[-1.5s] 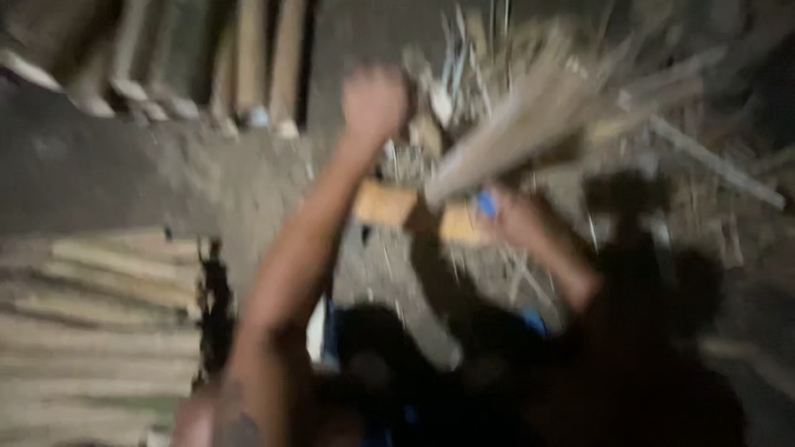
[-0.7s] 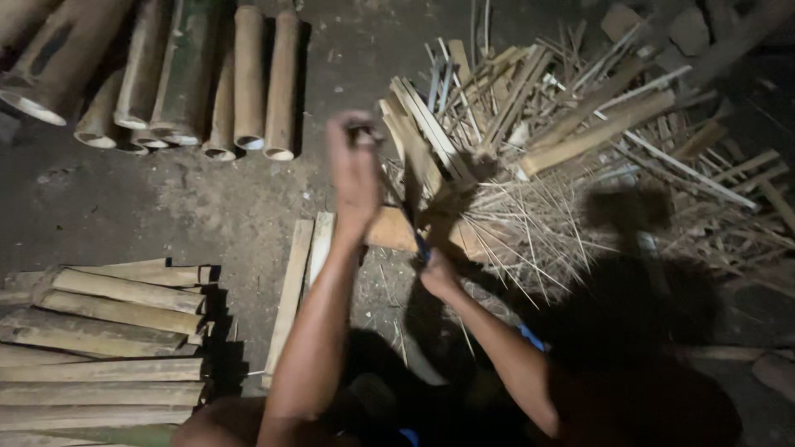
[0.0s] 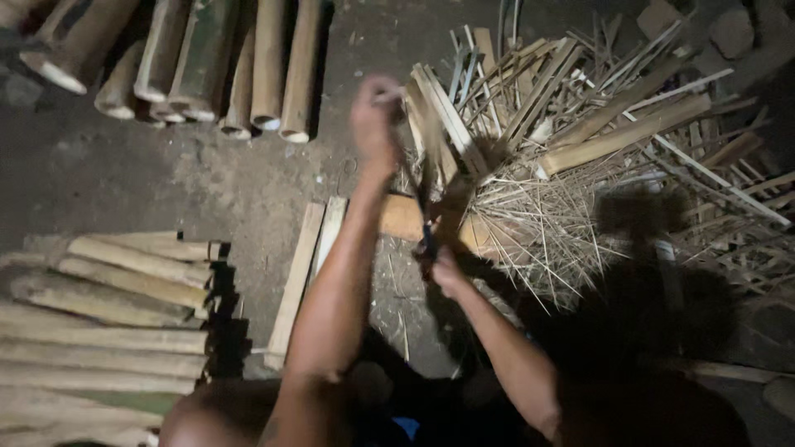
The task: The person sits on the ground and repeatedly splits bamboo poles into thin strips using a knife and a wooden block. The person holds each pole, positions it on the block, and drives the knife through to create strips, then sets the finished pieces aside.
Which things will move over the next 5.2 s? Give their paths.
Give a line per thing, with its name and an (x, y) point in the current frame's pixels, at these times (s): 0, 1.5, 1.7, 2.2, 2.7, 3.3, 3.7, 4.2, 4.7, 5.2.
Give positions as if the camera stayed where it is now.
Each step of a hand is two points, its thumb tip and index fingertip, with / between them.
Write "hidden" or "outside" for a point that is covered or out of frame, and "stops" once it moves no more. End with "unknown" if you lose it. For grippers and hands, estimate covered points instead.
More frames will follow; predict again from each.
knife with blue handle: (424, 217) (443, 228) (430, 214) (411, 214) (470, 143) (489, 113) (445, 220) (456, 242) (438, 223) (435, 213)
wide bamboo slat: (407, 161) (447, 152) (374, 164) (312, 184) (420, 165) (441, 168) (386, 175) (376, 195) (413, 210) (414, 210)
tan bamboo offcut: hidden hidden hidden (465, 168) (495, 104) (495, 104) hidden hidden hidden hidden
pale bamboo offcut strip: hidden hidden hidden hidden hidden hidden (519, 106) (494, 125) stops
left hand: (384, 90)/(392, 87) (438, 109)/(415, 65) (339, 119)/(303, 84) (213, 147)/(199, 108) (380, 109)/(343, 74) (421, 119)/(395, 84) (349, 119)/(326, 88) (318, 153)/(308, 143) (407, 185)/(399, 177) (398, 190)/(395, 184)
right hand: (426, 246)/(427, 241) (436, 237)/(444, 228) (424, 247)/(434, 239) (398, 264)/(402, 259) (466, 205)/(469, 190) (479, 188)/(484, 179) (447, 248)/(453, 249) (460, 274)/(468, 267) (453, 266)/(455, 258) (449, 260)/(460, 243)

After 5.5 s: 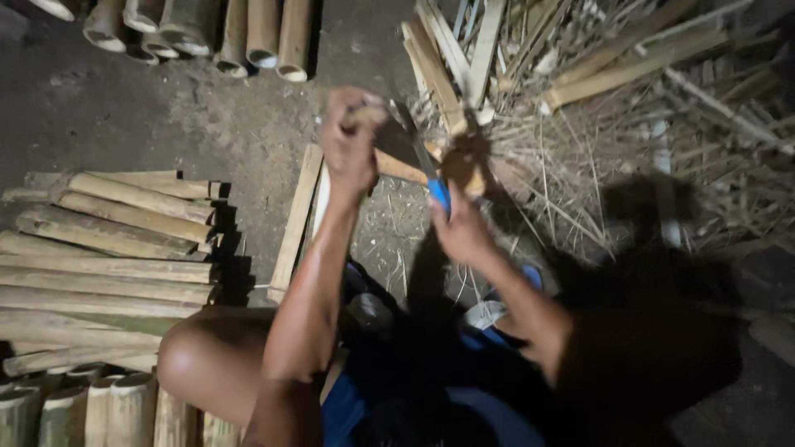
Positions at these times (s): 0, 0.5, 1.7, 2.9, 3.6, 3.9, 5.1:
knife with blue handle: (424, 155) (451, 191) (424, 161) (447, 188) (461, 204) (459, 201) (455, 178)
wide bamboo slat: (395, 143) (390, 147) (393, 135) (390, 141) (396, 119) (401, 125) (382, 148)
left hand: (380, 122)/(379, 116) (363, 109)/(361, 104) (380, 102)/(362, 102) (360, 111)/(345, 96) (409, 140)/(403, 119) (402, 112)/(402, 98) (319, 103)/(344, 113)
right hand: (436, 211)/(446, 203) (452, 216)/(457, 204) (430, 209)/(437, 199) (445, 212)/(450, 199) (466, 234)/(471, 229) (463, 228)/(468, 220) (458, 216)/(458, 201)

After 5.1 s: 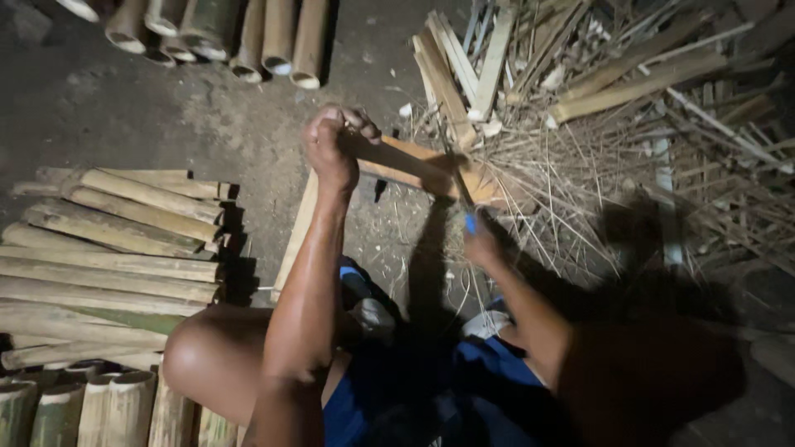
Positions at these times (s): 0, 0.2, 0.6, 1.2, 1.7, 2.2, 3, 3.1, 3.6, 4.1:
knife with blue handle: (461, 189) (466, 189) (425, 168) (436, 178) (459, 186) (424, 181) (292, 219) (288, 222) (297, 229) (318, 212)
wide bamboo slat: (391, 158) (388, 151) (395, 137) (389, 130) (382, 132) (304, 93) (195, 241) (166, 234) (126, 233) (126, 233)
narrow tan bamboo strip: (296, 233) (296, 233) (296, 233) (296, 233) (296, 233) (296, 233) (296, 233) (296, 233) (304, 218) (294, 211)
left hand: (332, 113)/(356, 123) (350, 117)/(343, 107) (393, 111)/(354, 83) (376, 94)/(321, 82) (364, 99)/(303, 102) (339, 134)/(312, 124) (243, 242)/(212, 252) (219, 235)/(185, 251) (272, 243)/(260, 237) (309, 248)/(287, 243)
right hand: (463, 226)/(464, 212) (472, 230)/(481, 218) (434, 215)/(442, 201) (438, 208)/(449, 197) (457, 212)/(467, 211) (435, 223)/(440, 215) (328, 251)/(333, 246) (328, 253)/(328, 244) (338, 261)/(344, 255) (353, 251)/(359, 246)

